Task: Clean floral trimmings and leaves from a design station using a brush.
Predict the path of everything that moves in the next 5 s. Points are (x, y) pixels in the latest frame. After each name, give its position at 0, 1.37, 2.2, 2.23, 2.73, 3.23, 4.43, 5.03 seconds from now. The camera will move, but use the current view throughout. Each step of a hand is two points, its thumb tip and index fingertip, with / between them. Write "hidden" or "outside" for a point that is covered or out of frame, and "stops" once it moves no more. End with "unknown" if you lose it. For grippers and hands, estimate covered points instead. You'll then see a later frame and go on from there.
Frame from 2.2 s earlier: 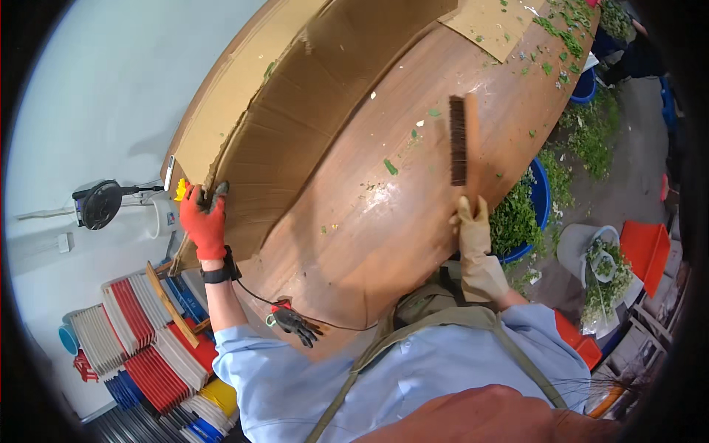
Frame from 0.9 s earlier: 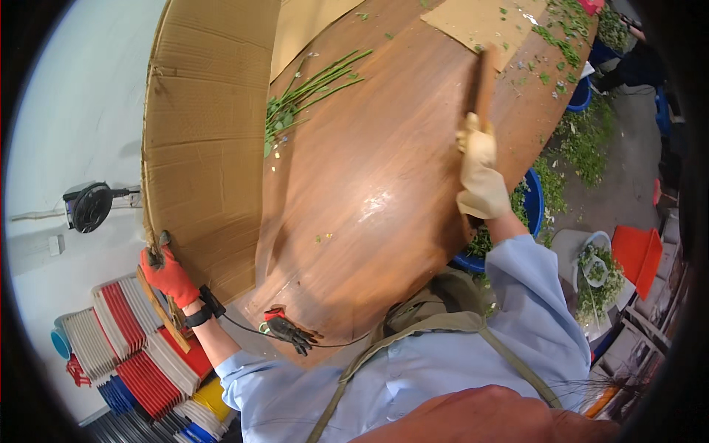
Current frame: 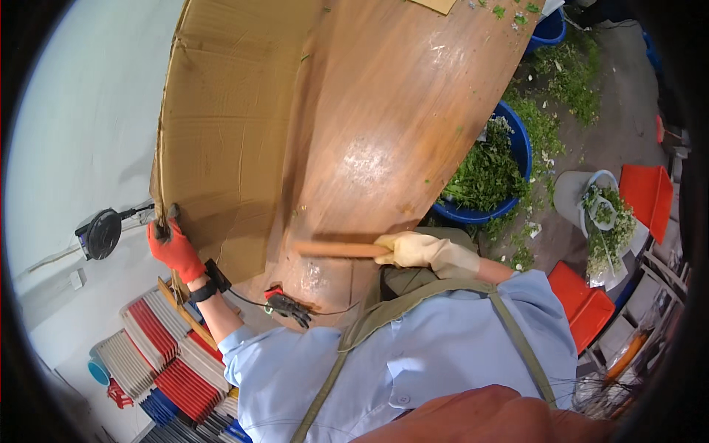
wooden hand brush: (352, 249) (323, 215) (500, 112) (481, 130) (561, 159) (536, 222) (581, 260) (594, 239)
long cardboard sheet with taped edge: (230, 127) (200, 203) (216, 195) (224, 183) (304, 141) (334, 124) (346, 111) (346, 111)
left hand: (168, 215)/(163, 219) (145, 256)/(144, 263) (161, 264)/(156, 267) (160, 260)/(156, 264) (188, 210)/(179, 208) (239, 185)/(234, 190) (447, 192)/(425, 152) (446, 190)/(424, 151)
right hand: (380, 262)/(382, 252) (354, 233)/(358, 226) (537, 193)/(534, 195) (508, 199)/(506, 197) (546, 173)/(543, 174) (533, 239)/(534, 241) (575, 277)/(569, 276) (586, 261)/(580, 263)

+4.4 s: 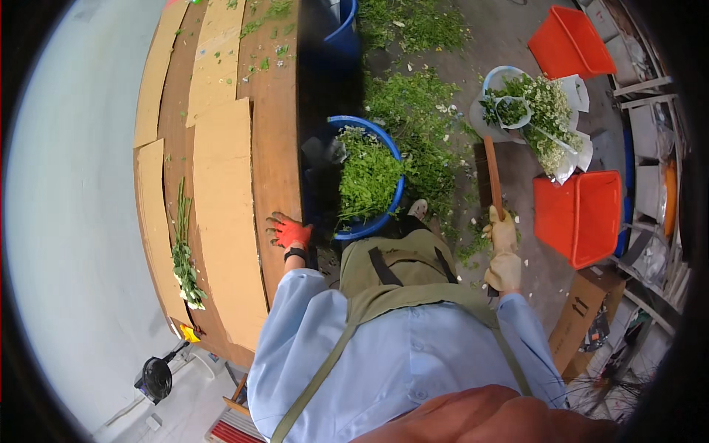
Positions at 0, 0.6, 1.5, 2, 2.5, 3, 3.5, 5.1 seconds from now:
wooden hand brush: (492, 184) (480, 157) (287, 83) outside (245, 39) (224, 161) (184, 133) (187, 72)
pile of green leaf trimmings: (271, 13) (271, 13) (271, 13) outside stops
left hand: (314, 226)/(275, 213) (313, 225)/(275, 213) (304, 197)/(273, 202) (315, 145)/(276, 160) (303, 151)/(277, 160) (302, 152)/(277, 160) (218, 151)/(206, 171) (189, 105)/(177, 110)
right hand: (492, 206)/(494, 207) (484, 184)/(486, 190) (312, 80)/(325, 87) (298, 12)/(307, 17) (258, 39)/(265, 42) (231, 143)/(242, 140) (219, 90)/(218, 91) (195, 69)/(204, 72)

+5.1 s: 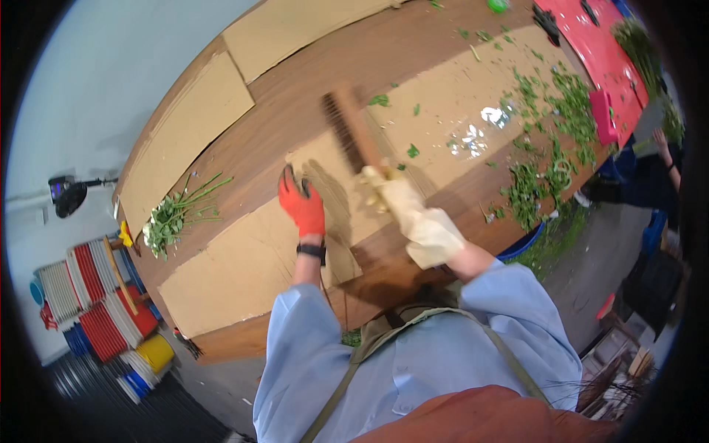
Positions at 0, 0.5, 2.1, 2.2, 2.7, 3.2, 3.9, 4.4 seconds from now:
wooden hand brush: (358, 138) (541, 191) (583, 243) (580, 236) (549, 214) (528, 215) (529, 230) (550, 227)
long plain cardboard sheet: (443, 122) (443, 122) (443, 122) (443, 122) (443, 122) (443, 122) (453, 131) (496, 128)
green-handled scissors: (557, 169) (557, 169) (569, 142) (553, 139) (285, 143) (268, 157) stops
left hand: (309, 181)/(290, 165) (446, 150)/(447, 131) (566, 147)/(563, 134) (541, 154)/(549, 136) (271, 146)/(275, 138) (272, 159)/(271, 160) (389, 153)/(367, 126) (447, 191)/(446, 168)
right hand: (369, 169)/(371, 177) (530, 223)/(519, 225) (566, 266)/(556, 267) (562, 265)/(551, 265) (538, 254)/(528, 253) (516, 256)/(509, 260) (518, 267)/(511, 270) (540, 255)/(529, 259)

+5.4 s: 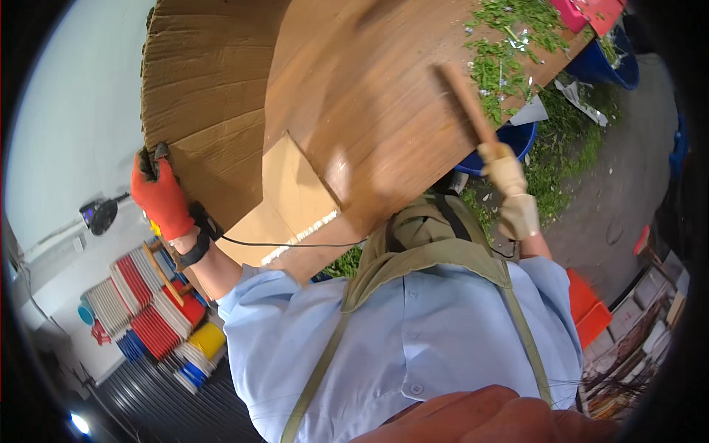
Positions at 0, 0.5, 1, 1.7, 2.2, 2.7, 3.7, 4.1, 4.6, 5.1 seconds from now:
wooden hand brush: (470, 110) (334, 137) (291, 102) outside outside outside (540, 21) outside (560, 74) (392, 69)
long plain cardboard sheet: (211, 100) (181, 138) (161, 144) (160, 68) (157, 51) (164, 44) (203, 38) (226, 63) (228, 94) (247, 94)
pile of green leaf trimmings: (510, 44) (522, 29) (522, 29) (522, 29) (522, 29) (522, 29) (514, 39) (514, 53) (558, 115) (562, 152)
left hand: (162, 151)/(156, 149) (158, 186)/(151, 185) (161, 215)/(152, 210) (171, 194)/(159, 196) (171, 185)/(160, 185) (176, 173)/(163, 177) (176, 157)/(164, 155) (179, 150)/(167, 146) (188, 149)/(179, 146) (226, 147)/(211, 146)
right hand: (482, 147)/(486, 152) (361, 157)/(372, 154) (318, 129)/(329, 128) outside/(314, 0) outside outside (519, 19)/(511, 23) (445, 21)/(445, 28) (541, 85)/(537, 89) (418, 90)/(425, 89)

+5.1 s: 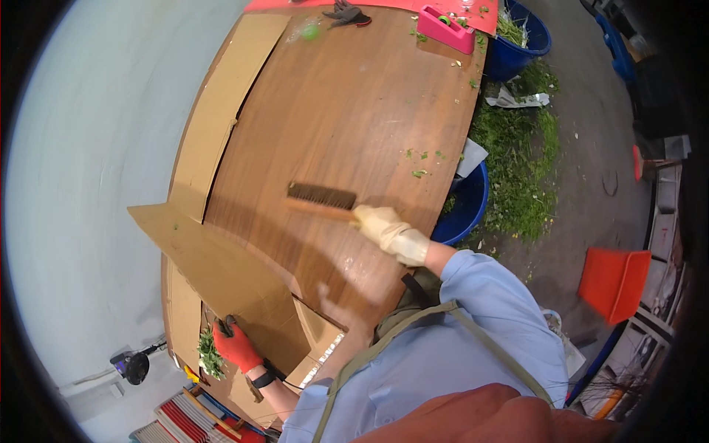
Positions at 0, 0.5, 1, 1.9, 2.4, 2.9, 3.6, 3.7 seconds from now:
wooden hand brush: (330, 207) (517, 117) (422, 179) (431, 108) (519, 238) (535, 248) (577, 235) (580, 234)
long plain cardboard sheet: (227, 282) (228, 282) (231, 285) (221, 258) (304, 203) (329, 181) (345, 157) (345, 157)
left hand: (229, 318)/(218, 320) (235, 320)/(222, 322) (234, 316)/(224, 315) (227, 346)/(208, 335) (234, 290)/(230, 274) (260, 229)/(251, 221) (382, 252)/(354, 246) (386, 250)/(359, 245)
right hand: (358, 215)/(364, 210) (502, 142)/(501, 150) (444, 228)/(447, 226) (434, 171)/(438, 152) (505, 263)/(512, 261) (527, 263)/(527, 271) (572, 251)/(571, 257) (574, 252)/(573, 257)

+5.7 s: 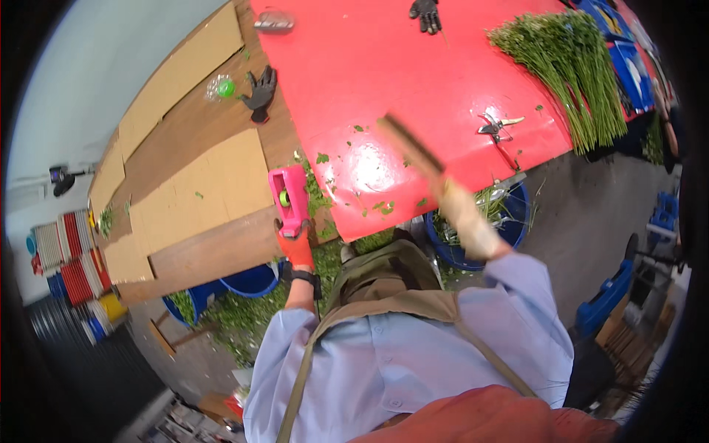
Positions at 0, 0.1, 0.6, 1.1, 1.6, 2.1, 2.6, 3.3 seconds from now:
wooden hand brush: (417, 154) (395, 203) (417, 105) (313, 116) (303, 171) (306, 232) (281, 258) (331, 235)
pink tape dispenser: (289, 199) (293, 196) (289, 203) (279, 303) (288, 319) (288, 326) (285, 341) (273, 314)
left hand: (313, 215)/(287, 209) (308, 218)/(289, 214) (285, 227)/(279, 223) (285, 325)/(284, 321) (294, 334)/(296, 332) (293, 341)/(295, 339) (293, 355)/(294, 351) (281, 338)/(281, 335)
right hand: (449, 190)/(459, 183) (425, 227)/(436, 225) (429, 131)/(437, 136) (335, 131)/(352, 133) (325, 192)/(343, 195) (325, 217)/(341, 210) (312, 262)/(321, 254) (356, 256)/(369, 246)

